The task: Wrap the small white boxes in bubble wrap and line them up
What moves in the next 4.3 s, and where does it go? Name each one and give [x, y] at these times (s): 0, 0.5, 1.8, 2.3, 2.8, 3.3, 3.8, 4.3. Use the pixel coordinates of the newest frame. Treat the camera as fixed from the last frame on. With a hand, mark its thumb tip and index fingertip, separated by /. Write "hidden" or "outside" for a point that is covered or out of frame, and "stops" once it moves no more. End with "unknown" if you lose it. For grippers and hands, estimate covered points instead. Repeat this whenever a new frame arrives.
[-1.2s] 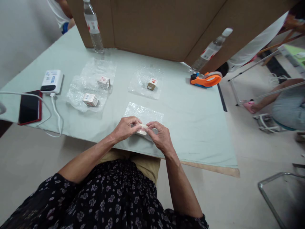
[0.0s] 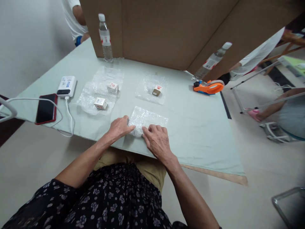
clear bubble wrap sheet: [147, 122] [153, 123] [154, 126] [152, 125] [152, 124] [150, 122] [151, 124] [151, 125]
left hand: [133, 127]/[128, 121] [142, 126]/[140, 126] [149, 135]/[149, 133] [149, 135]/[149, 135] [147, 136]/[151, 132] [148, 133]/[151, 127] [150, 134]/[155, 130] [150, 134]/[154, 132]
right hand: [144, 135]/[143, 130] [145, 134]/[144, 131] [157, 135]/[159, 134] [155, 130]/[154, 134] [152, 137]/[149, 133] [151, 138]/[149, 133] [154, 126]/[152, 127] [151, 119]/[155, 122]

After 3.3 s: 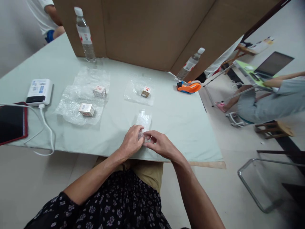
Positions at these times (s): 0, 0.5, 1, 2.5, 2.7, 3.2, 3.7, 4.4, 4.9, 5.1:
small white box with red logo: hidden hidden hidden [141, 140] [140, 139] [141, 136] [142, 134] stops
clear bubble wrap sheet: [143, 125] [144, 126] [144, 128] [141, 140] [140, 139] [141, 136] [142, 133] stops
left hand: [142, 136]/[144, 129] [144, 137]/[149, 133] [144, 137]/[148, 134] [137, 137]/[140, 135] [136, 142]/[142, 132] [136, 141]/[142, 129] [140, 133]/[139, 130] [141, 136]/[142, 120] [140, 131]/[142, 120] [141, 129]/[143, 121]
right hand: [146, 141]/[144, 136] [147, 128]/[145, 130] [144, 122]/[147, 124] [141, 146]/[141, 134] [142, 144]/[140, 133] [143, 140]/[142, 130] [140, 138]/[143, 126] [145, 120]/[145, 121] [145, 131]/[143, 131] [145, 128]/[142, 129]

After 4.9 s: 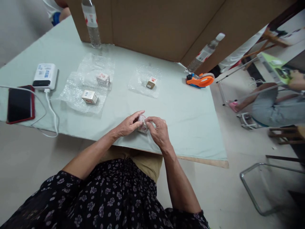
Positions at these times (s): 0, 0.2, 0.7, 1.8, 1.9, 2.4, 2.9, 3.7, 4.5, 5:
small white box with red logo: [143, 125] [144, 124] [143, 125] [186, 104] stops
small white box with red logo: [151, 83] [151, 83] [151, 83] [151, 83] [151, 83] [151, 83] [154, 83] [139, 116] stops
clear bubble wrap sheet: [143, 124] [144, 124] [143, 125] [184, 105] stops
clear bubble wrap sheet: [145, 82] [145, 82] [145, 82] [145, 82] [145, 82] [145, 82] [147, 84] [135, 116] [136, 114] [140, 107]
left hand: [142, 122]/[145, 112] [143, 121]/[146, 113] [144, 118]/[146, 117] [140, 122]/[144, 117] [140, 122]/[145, 117] [138, 115]/[143, 110] [144, 93]/[146, 96] [130, 138]/[134, 138] [131, 128]/[133, 129] [136, 112]/[137, 113]
right hand: [147, 122]/[145, 122] [148, 120]/[144, 120] [145, 126]/[144, 121] [182, 107]/[185, 100] [183, 106]/[186, 99] [191, 102]/[193, 96] [152, 88]/[155, 78] [140, 121]/[140, 112] [139, 121]/[139, 111] [143, 115]/[144, 117]

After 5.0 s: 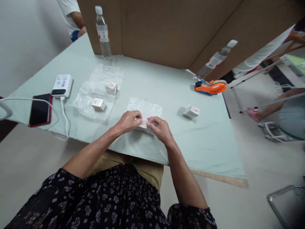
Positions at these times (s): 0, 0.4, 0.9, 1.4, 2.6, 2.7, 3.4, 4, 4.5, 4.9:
small white box with red logo: [142, 124] [142, 128] [143, 130] [141, 131] hidden hidden hidden hidden hidden hidden
clear bubble wrap sheet: [144, 114] [144, 117] [144, 119] [143, 118] [145, 119] [147, 120] [152, 123] [149, 122] [142, 120] [144, 122]
left hand: [140, 120]/[141, 121] [140, 123]/[142, 124] [139, 124]/[141, 126] [139, 124]/[140, 126] [128, 125]/[127, 126] [131, 124]/[129, 124] [141, 129]/[142, 130] [142, 131]/[143, 132] [140, 130]/[144, 130] [144, 131]/[148, 120]
right hand: [147, 123]/[149, 125] [148, 126]/[150, 129] [148, 128]/[149, 130] [145, 134]/[142, 128] [142, 131]/[138, 128] [142, 131]/[138, 128] [154, 135]/[151, 130] [151, 131]/[158, 124] [146, 127]/[146, 122] [147, 134]/[141, 122]

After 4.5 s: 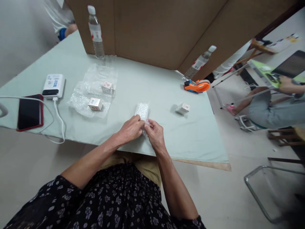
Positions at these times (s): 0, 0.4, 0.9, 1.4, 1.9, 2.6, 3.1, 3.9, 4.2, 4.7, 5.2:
clear bubble wrap sheet: [142, 118] [144, 119] [143, 120] [144, 121] [144, 120] [146, 124] [140, 128] [141, 126] stops
left hand: [140, 128]/[143, 128] [143, 128]/[146, 118] [140, 129]/[144, 115] [144, 127]/[146, 117] [141, 129]/[147, 118] [142, 128]/[146, 124] [143, 129]/[142, 122] [143, 128]/[142, 117] [142, 127]/[141, 114] [142, 123]/[141, 118] [141, 121]/[140, 117]
right hand: [145, 124]/[144, 119] [147, 130]/[140, 120] [141, 131]/[138, 118] [147, 132]/[143, 115] [146, 114]/[150, 115] [147, 111]/[147, 112] [144, 129]/[142, 129] [144, 121]/[144, 123] [146, 117]/[144, 116] [143, 117]/[142, 119] [144, 121]/[140, 121]

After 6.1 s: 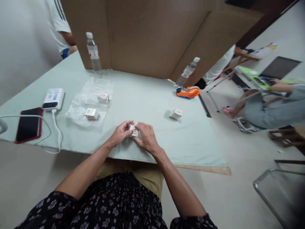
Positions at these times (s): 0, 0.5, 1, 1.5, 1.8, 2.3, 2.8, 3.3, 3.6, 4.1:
small white box with red logo: [134, 132] [171, 124] [169, 110] stops
small white box with barcode: [91, 114] [91, 114] [91, 114] [91, 114] [91, 114] [91, 114] [94, 111] [134, 126] [133, 131] [130, 132]
clear bubble wrap sheet: [134, 132] [170, 124] [168, 111] stops
clear bubble wrap sheet: [87, 111] [87, 111] [87, 111] [87, 111] [87, 111] [87, 111] [87, 111] [124, 127] [128, 131] [127, 133]
left hand: [134, 130]/[134, 121] [135, 141]/[138, 131] [134, 142]/[139, 135] [146, 148]/[149, 141] [143, 148]/[143, 139] [96, 128]/[98, 118] [88, 123]/[94, 121] [126, 141]/[130, 143] [124, 148]/[129, 145] [120, 148]/[123, 147]
right hand: [134, 137]/[133, 127] [171, 128]/[173, 120] [169, 114]/[169, 106] [150, 120]/[146, 119] [144, 122]/[141, 121] [121, 108]/[121, 106] [95, 116]/[94, 110] [133, 130]/[132, 123] [132, 135]/[131, 127] [130, 137]/[128, 127]

